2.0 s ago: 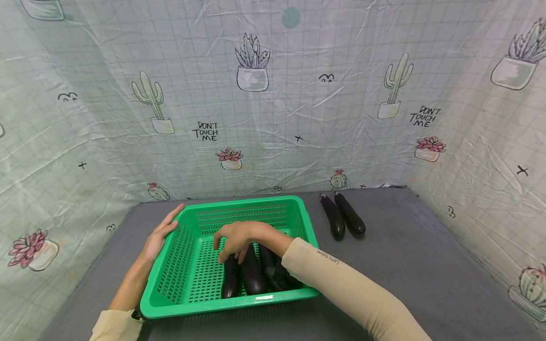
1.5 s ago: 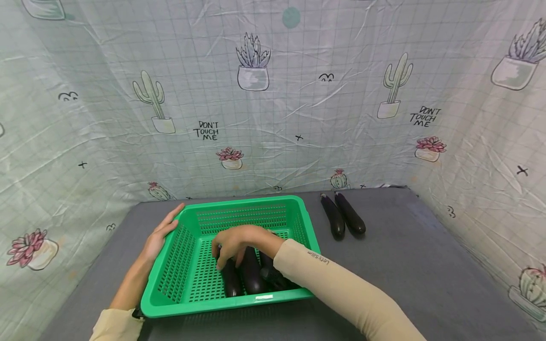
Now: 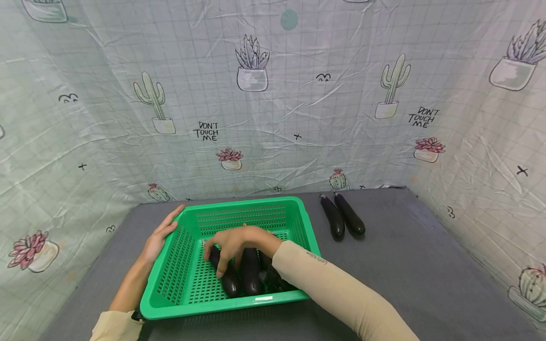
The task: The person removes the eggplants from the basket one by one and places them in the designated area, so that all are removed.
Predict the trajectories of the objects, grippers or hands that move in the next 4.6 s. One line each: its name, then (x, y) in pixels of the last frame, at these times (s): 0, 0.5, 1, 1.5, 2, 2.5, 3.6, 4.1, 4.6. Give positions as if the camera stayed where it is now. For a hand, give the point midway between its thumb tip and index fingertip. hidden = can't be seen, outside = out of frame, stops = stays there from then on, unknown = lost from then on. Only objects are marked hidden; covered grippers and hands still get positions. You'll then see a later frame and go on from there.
glossy dark purple eggplant: (224, 270) (223, 257) (228, 245) (240, 235) (262, 225) (285, 218) (313, 212) (323, 209) (335, 206)
right hand: (208, 270) (208, 256) (214, 245) (228, 235) (253, 224) (278, 214) (306, 204) (316, 201) (329, 200)

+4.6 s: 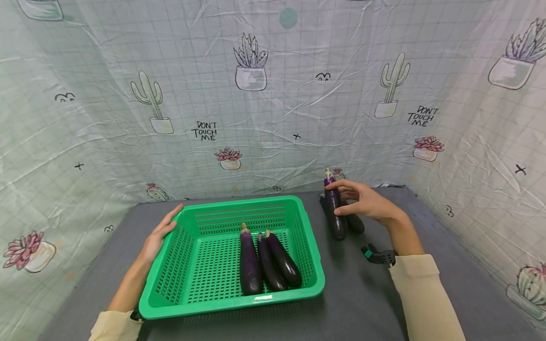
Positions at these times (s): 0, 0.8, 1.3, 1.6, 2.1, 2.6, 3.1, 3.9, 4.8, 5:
glossy dark purple eggplant: (334, 206) (361, 205) (368, 205) (370, 208) (368, 214) stops
right hand: (329, 200) (354, 197) (360, 196) (362, 200) (360, 204) (359, 205) (357, 206) (357, 205) (355, 188) (349, 184)

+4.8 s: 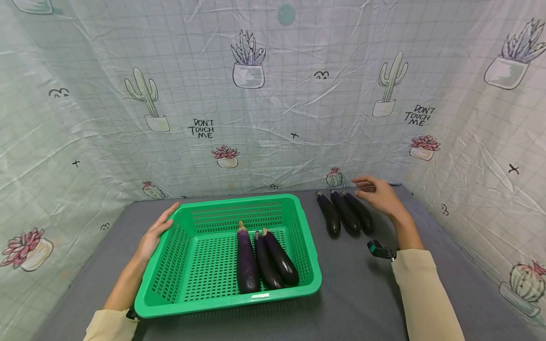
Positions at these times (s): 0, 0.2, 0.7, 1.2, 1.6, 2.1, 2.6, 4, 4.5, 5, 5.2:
large purple eggplant with green stem: (247, 260) (247, 260) (247, 260) (247, 260) (247, 260) (247, 260) (247, 260) (240, 264) (238, 262) (236, 256) (237, 253)
right hand: (352, 187) (346, 183) (325, 181) (293, 188) (261, 195) (236, 217) (230, 237) (222, 258) (218, 253) (216, 246) (218, 245)

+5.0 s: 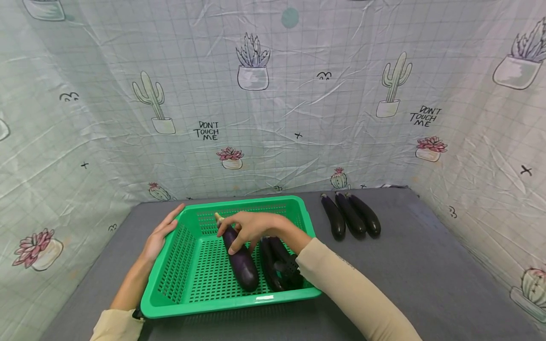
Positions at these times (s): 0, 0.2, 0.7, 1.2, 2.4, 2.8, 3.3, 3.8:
large purple eggplant with green stem: (240, 257) (241, 254) (245, 244) (264, 236) (309, 222) (325, 218) (341, 213) (357, 211)
right hand: (220, 246) (222, 244) (228, 233) (249, 222) (301, 209) (317, 205) (334, 200) (350, 198)

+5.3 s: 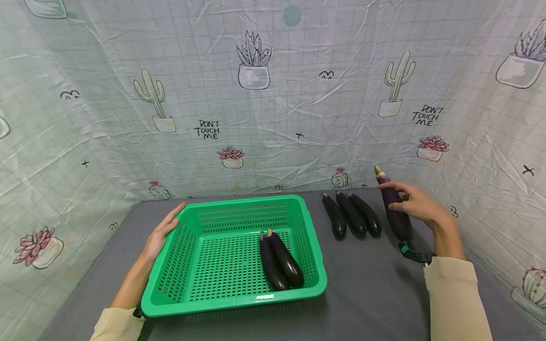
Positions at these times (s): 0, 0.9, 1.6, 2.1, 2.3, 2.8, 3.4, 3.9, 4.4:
large purple eggplant with green stem: (394, 207) (394, 212) (390, 217) (388, 218) (387, 218) (384, 220) stops

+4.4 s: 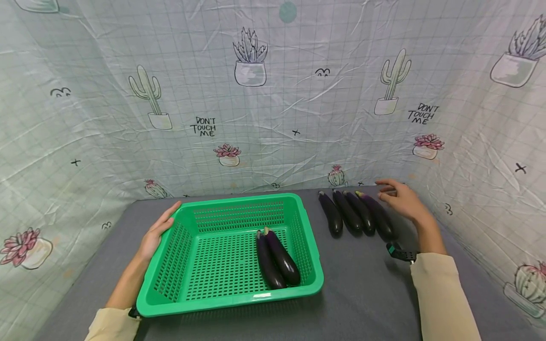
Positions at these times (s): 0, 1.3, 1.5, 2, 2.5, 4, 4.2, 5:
slender curved dark eggplant: (267, 262) (267, 262) (267, 262) (267, 262) (267, 262) (259, 269) (256, 268) (247, 254)
right hand: (375, 187) (309, 183) (285, 191) (251, 212) (244, 239) (241, 265) (239, 262) (232, 248)

